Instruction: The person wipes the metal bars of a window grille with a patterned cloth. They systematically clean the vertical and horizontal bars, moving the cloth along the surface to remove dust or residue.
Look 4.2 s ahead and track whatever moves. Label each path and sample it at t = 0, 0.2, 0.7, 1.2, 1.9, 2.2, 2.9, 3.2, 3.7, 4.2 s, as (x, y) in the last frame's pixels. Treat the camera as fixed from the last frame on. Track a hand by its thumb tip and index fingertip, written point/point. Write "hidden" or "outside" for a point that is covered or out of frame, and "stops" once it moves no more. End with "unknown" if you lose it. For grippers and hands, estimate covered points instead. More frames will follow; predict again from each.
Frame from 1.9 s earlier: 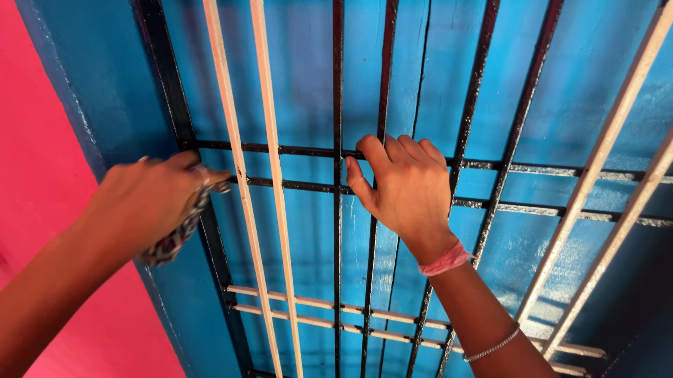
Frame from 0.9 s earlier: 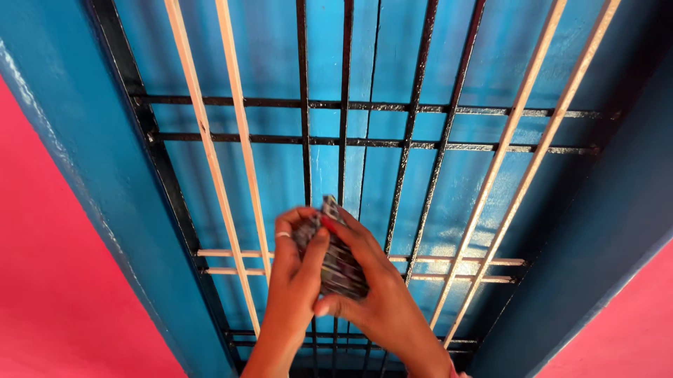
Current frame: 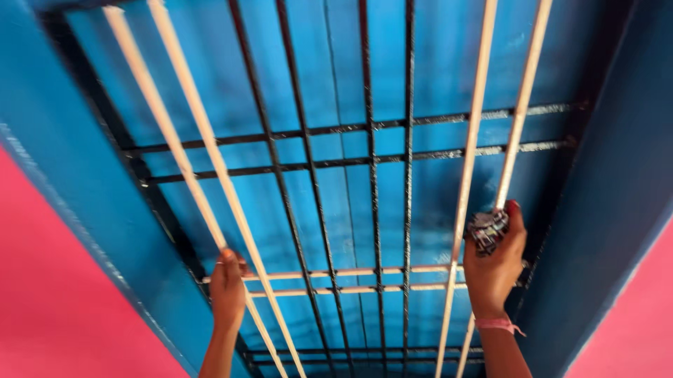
black and white patterned cloth: (487, 231) (489, 230) (491, 241) (498, 238) (470, 232) (471, 240) (474, 246) (468, 254) (457, 251) (471, 255)
left hand: (229, 250)/(241, 259) (230, 254)/(239, 268) (256, 250)/(234, 246) (302, 245)/(292, 213) (308, 255)/(305, 228) (312, 256)/(310, 239) (312, 255)/(303, 239) (309, 272)/(301, 257) (298, 266)/(291, 258) (319, 273)/(309, 260)
right hand: (472, 232)/(514, 203) (473, 233)/(505, 207) (467, 233)/(504, 218) (473, 233)/(515, 216) (448, 239)/(466, 207) (448, 251)/(473, 214) (454, 251)/(477, 229) (448, 254)/(470, 240) (443, 254)/(458, 248) (447, 258)/(476, 243)

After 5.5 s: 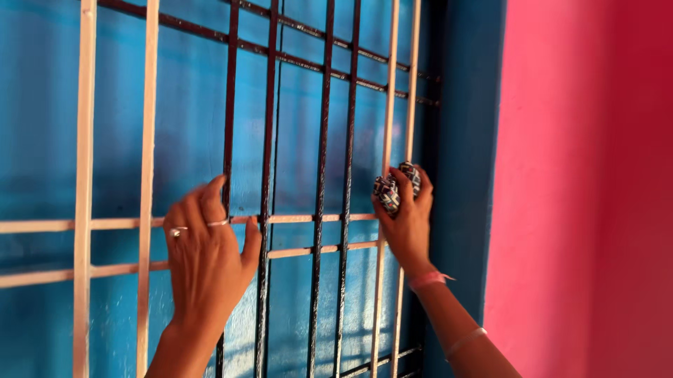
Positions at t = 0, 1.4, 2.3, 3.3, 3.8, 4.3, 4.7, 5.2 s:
black and white patterned cloth: (393, 189) (379, 82) (374, 157) (386, 97) (376, 162) (388, 101) (384, 105) (378, 136)
left hand: (251, 218)/(222, 183) (332, 216)/(321, 216) (331, 220)/(321, 216) (330, 220)/(321, 219) (331, 222)/(320, 221) (331, 222)/(321, 220) (330, 222)/(321, 218) (331, 224)/(322, 215)
right hand: (375, 200)/(392, 171) (382, 107)/(387, 59) (370, 177)/(374, 133) (383, 106)/(397, 70) (362, 179)/(358, 160) (373, 125)/(367, 112) (378, 122)/(370, 114) (371, 149)/(365, 142)

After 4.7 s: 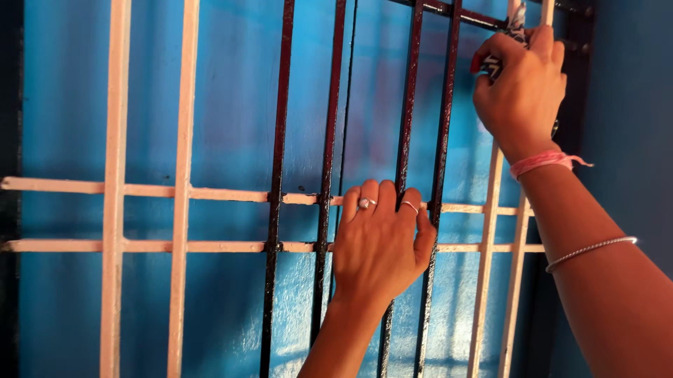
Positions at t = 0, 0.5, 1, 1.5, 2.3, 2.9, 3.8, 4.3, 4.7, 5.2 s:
black and white patterned cloth: (503, 55) (493, 99) (491, 153) (490, 88) (493, 95) (489, 187) (491, 210) (488, 210) (497, 132) (540, 141)
left hand: (420, 213)/(408, 207) (422, 214)/(410, 202) (360, 57)/(362, 44) (360, 110)/(349, 105) (355, 112)/(344, 108) (370, 197)/(341, 206) (356, 209)/(340, 201) (357, 205)/(350, 199) (365, 214)/(348, 203) (361, 212)/(346, 202)
right hand: (491, 82)/(482, 70) (481, 117)/(473, 108) (474, 168)/(474, 152) (473, 105)/(472, 90) (476, 114)/(476, 101) (465, 196)/(479, 177) (468, 225)/(474, 180) (488, 200)/(480, 178) (476, 133)/(503, 120) (507, 110)/(501, 96)

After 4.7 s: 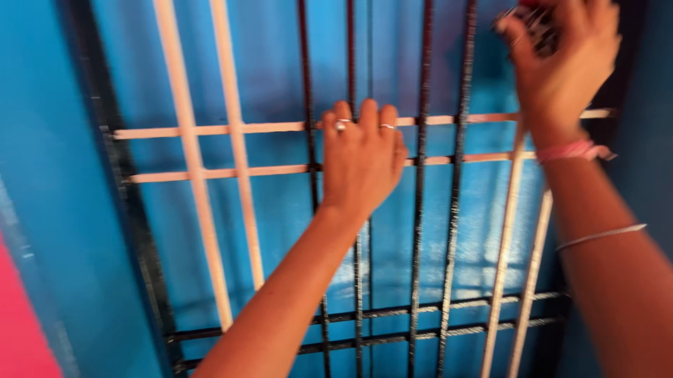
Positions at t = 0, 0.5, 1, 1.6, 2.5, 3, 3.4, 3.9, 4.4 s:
black and white patterned cloth: (534, 29) (599, 32) outside (519, 56) (512, 93) (515, 109) (513, 167) (512, 160) (503, 200)
right hand: (510, 34)/(541, 13) outside (520, 19)/outside (508, 75)/(514, 43) (495, 101)/(507, 71) (491, 118)/(509, 85) (482, 180)/(501, 143) (498, 163)/(534, 112) (485, 210)/(497, 174)

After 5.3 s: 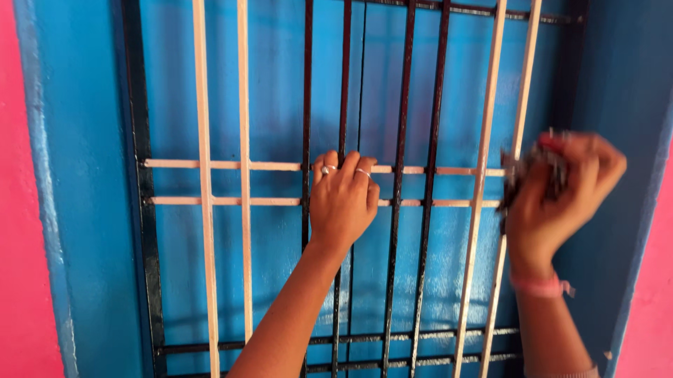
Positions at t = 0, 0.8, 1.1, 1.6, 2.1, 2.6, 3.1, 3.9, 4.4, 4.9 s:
black and white patterned cloth: (536, 176) (481, 206) (507, 103) (495, 120) (491, 127) (489, 129) (486, 141) (541, 74) (537, 80) (529, 147)
right hand: (541, 165)/(539, 148) (463, 220)/(472, 189) (485, 119)/(503, 81) (479, 145)/(483, 101) (479, 149)/(477, 128) (475, 149)/(476, 127) (467, 156)/(471, 129) (543, 99)/(543, 61) (537, 95)/(540, 66) (526, 163)/(524, 130)

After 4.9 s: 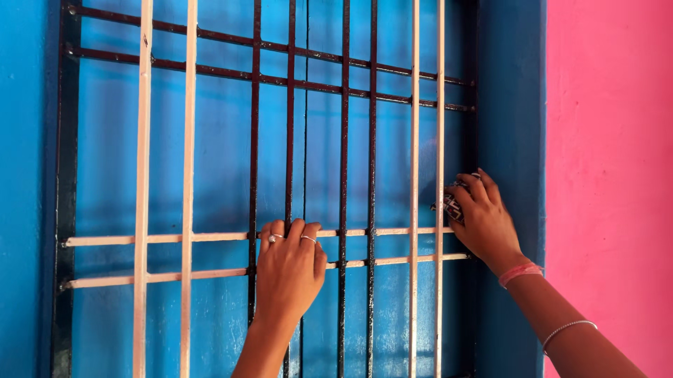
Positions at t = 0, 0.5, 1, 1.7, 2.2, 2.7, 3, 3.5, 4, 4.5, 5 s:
black and white patterned cloth: (454, 203) (451, 168) (452, 135) (450, 181) (449, 231) (451, 240) (452, 240) (426, 216) (416, 244) (422, 189) (383, 234)
left hand: (314, 244)/(312, 229) (315, 237)/(313, 229) (315, 242)/(320, 225) (351, 226)/(327, 235) (348, 227)/(324, 229) (349, 229)/(325, 227) (348, 230)/(328, 229) (347, 234)/(330, 232) (346, 235)/(330, 231) (349, 231)/(334, 235) (346, 236)/(332, 232)
right hand: (454, 216)/(449, 189) (461, 178)/(453, 154) (460, 146)/(455, 131) (452, 188)/(448, 170) (454, 236)/(449, 222) (454, 256)/(441, 219) (463, 251)/(450, 227) (412, 231)/(422, 185) (408, 263)/(406, 220) (401, 185)/(421, 158) (372, 266)/(391, 231)

